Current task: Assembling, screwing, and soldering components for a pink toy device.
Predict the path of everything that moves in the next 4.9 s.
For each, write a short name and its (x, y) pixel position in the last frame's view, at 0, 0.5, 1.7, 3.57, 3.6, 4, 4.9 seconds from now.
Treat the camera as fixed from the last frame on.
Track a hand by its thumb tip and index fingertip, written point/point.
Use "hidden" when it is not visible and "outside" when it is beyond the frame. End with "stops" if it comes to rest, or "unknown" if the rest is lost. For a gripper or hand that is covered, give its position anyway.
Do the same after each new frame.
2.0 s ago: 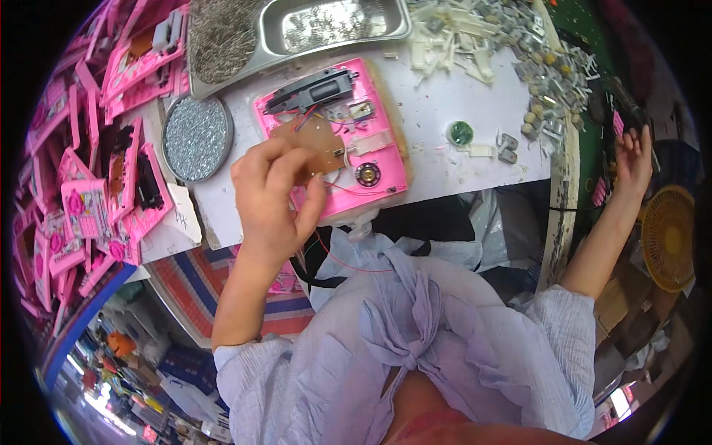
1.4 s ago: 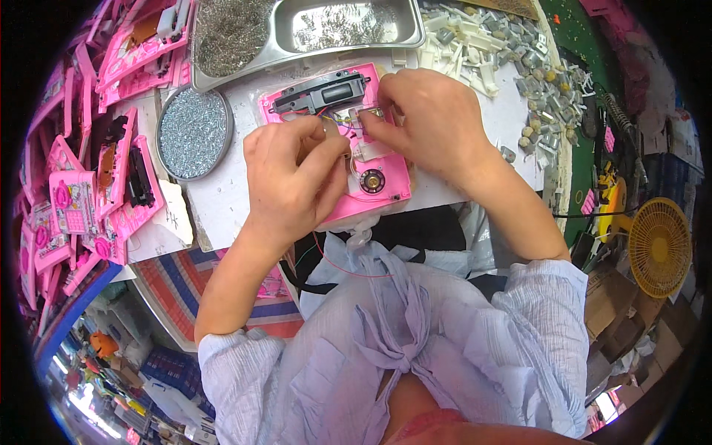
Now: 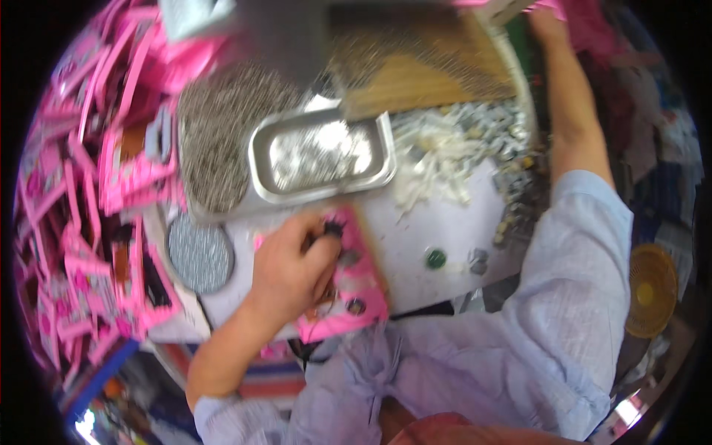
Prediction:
pink plastic back cover: (545, 9) hidden (334, 272) (325, 276) (325, 276) (323, 282) (323, 282)
left hand: (339, 253)/(338, 245) (335, 242)/(330, 215) (319, 287)/(271, 238) (322, 317)/(288, 274) (325, 321)/(289, 275) (244, 287)/(233, 264) (204, 257)/(202, 255)

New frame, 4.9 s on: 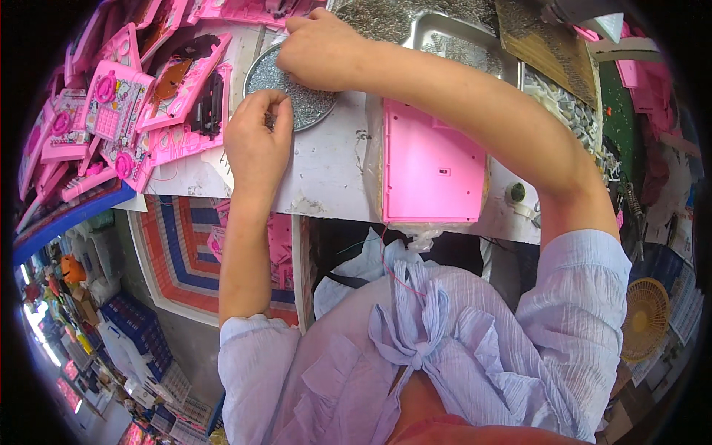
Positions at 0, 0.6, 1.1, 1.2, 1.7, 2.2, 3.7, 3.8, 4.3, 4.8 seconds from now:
gray electric screwdriver: hidden hidden hidden hidden hidden hidden hidden (541, 85) (632, 236) (615, 205)
left hand: (286, 101)/(282, 100) (266, 90)/(263, 93) (360, 127)/(353, 129) (372, 123)/(362, 125) (393, 115)/(367, 108) (439, 188)/(432, 186) (263, 84)/(252, 86) (276, 89)/(266, 89) (441, 200)/(444, 192) (300, 98)/(293, 94)
right hand: (299, 75)/(301, 67) (316, 47)/(313, 34) (472, 104)/(472, 97) (476, 106)/(474, 97) (486, 152)/(483, 137) (481, 167)/(472, 151) unknown

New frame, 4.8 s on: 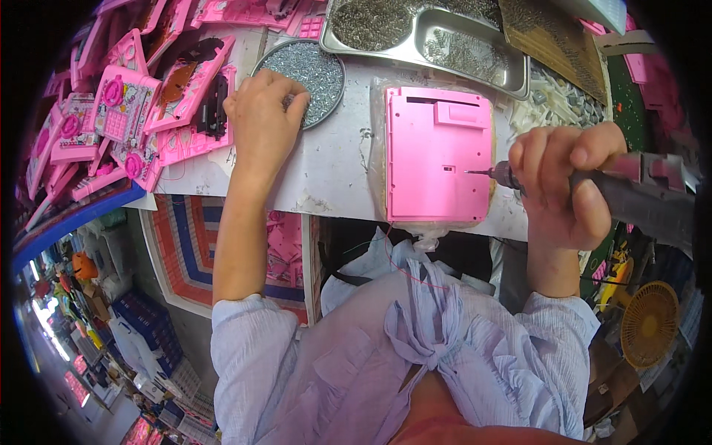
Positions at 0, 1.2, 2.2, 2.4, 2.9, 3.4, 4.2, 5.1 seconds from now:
gray electric screwdriver: (623, 198) (577, 308) (624, 98) (608, 86) (616, 141) (560, 98) (525, 24) (510, 122)
left hand: (305, 96)/(298, 92) (427, 184)/(419, 178) (430, 193)/(424, 188) (431, 193)/(425, 188) (428, 177)/(425, 161) (407, 169)/(399, 145) (311, 86)/(297, 95) (390, 174)/(371, 163)
right hand: (590, 204)/(583, 155) (501, 269)/(518, 255) (532, 86)/(545, 97) (503, 69)/(520, 75) (589, 216)/(558, 149) (504, 145)/(476, 100) (403, 53)/(423, 57) (452, 186)/(418, 112)

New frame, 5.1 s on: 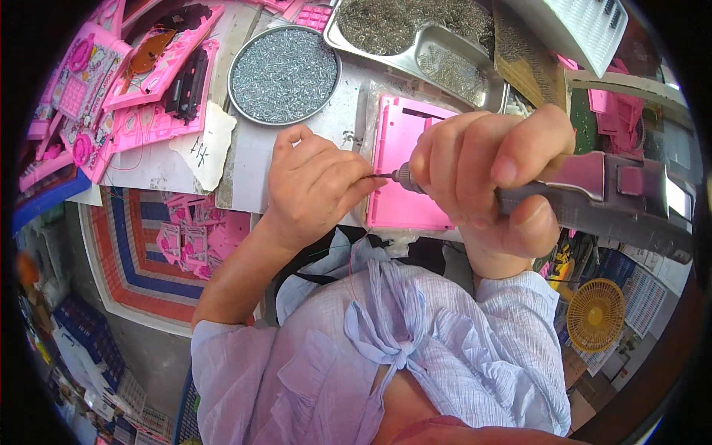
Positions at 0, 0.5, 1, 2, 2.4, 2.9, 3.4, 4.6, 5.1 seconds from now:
pink plastic back cover: (409, 161) (409, 161) (409, 161) (409, 161) (409, 161) (409, 161) (423, 173) hidden hidden
gray electric screwdriver: (590, 198) (560, 226) (498, 255) (482, 329) (623, 259) (585, 189) (614, 260) (614, 71) (614, 71)
pink toy housing with gray insert: hidden hidden hidden hidden hidden hidden hidden outside (395, 113)
left hand: (378, 183)/(365, 171) (339, 165)/(316, 172) (353, 197)/(339, 194) (369, 231)/(392, 194) (388, 209)/(415, 188) (418, 191)/(440, 174) (434, 144)/(442, 115) outside (329, 219)/(299, 154)
right hand: (549, 230)/(507, 157) (459, 229)/(455, 186) (375, 218)/(393, 208) (378, 276)/(394, 267) (586, 227)/(585, 207) (524, 158)/(526, 157) (569, 235)/(564, 210) (556, 185)/(591, 163) (413, 174)/(397, 119)

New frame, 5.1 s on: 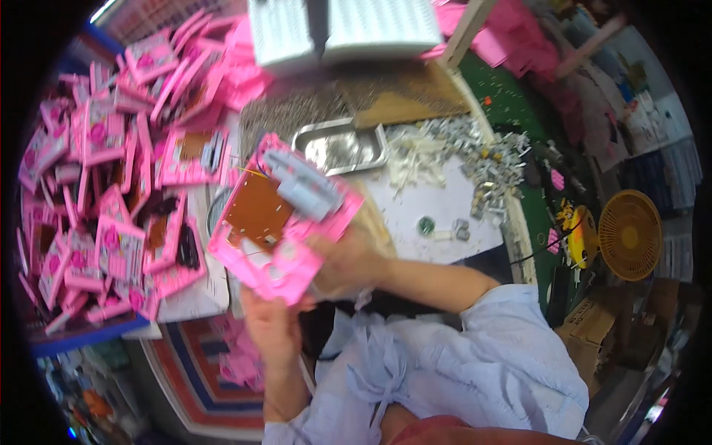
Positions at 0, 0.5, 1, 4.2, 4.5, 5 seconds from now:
pink toy housing with gray insert: (284, 217) (350, 238) (343, 237) (341, 241) (343, 234) (343, 234)
left hand: (276, 293)/(254, 265) (347, 299)/(346, 283) (346, 295)/(345, 275) (327, 304)/(325, 290) (321, 224)/(319, 218) (344, 144)/(340, 137)
right hand: (304, 246)/(287, 219) (363, 210)/(374, 221) (365, 217)/(366, 208) (407, 222)/(399, 212) (416, 186)/(412, 179) (440, 200)/(435, 181)

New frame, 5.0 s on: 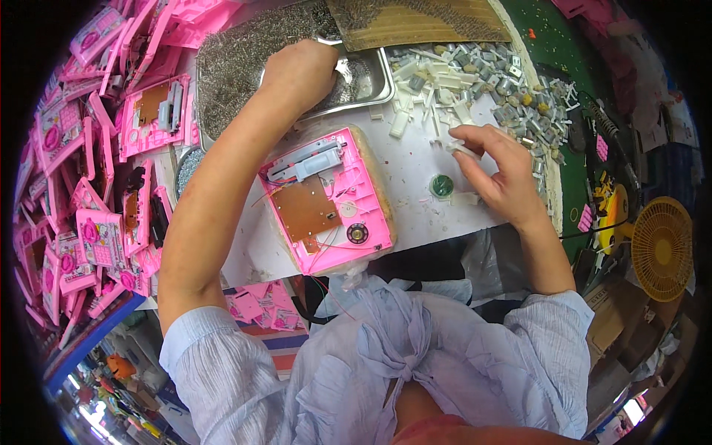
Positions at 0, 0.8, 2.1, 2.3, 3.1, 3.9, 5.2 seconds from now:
white plastic latch: (454, 146) (356, 243) (440, 226) (446, 203) (352, 206) (360, 208) (360, 208)
small metal spring: hidden (325, 237) (416, 234) (431, 199) (333, 211) (331, 213) hidden
left hand: (330, 73)/(326, 64) (308, 236)/(310, 227) (354, 195)/(353, 185) (358, 215)/(358, 205) (323, 203)/(320, 201) (312, 207)/(312, 205) (399, 21)/(392, 19)
right hand: (460, 156)/(456, 131) (363, 242)/(351, 229) (462, 231)/(417, 208) (466, 200)/(429, 186) (383, 211)/(366, 197) (456, 183)/(458, 165) (515, 220)/(505, 207)

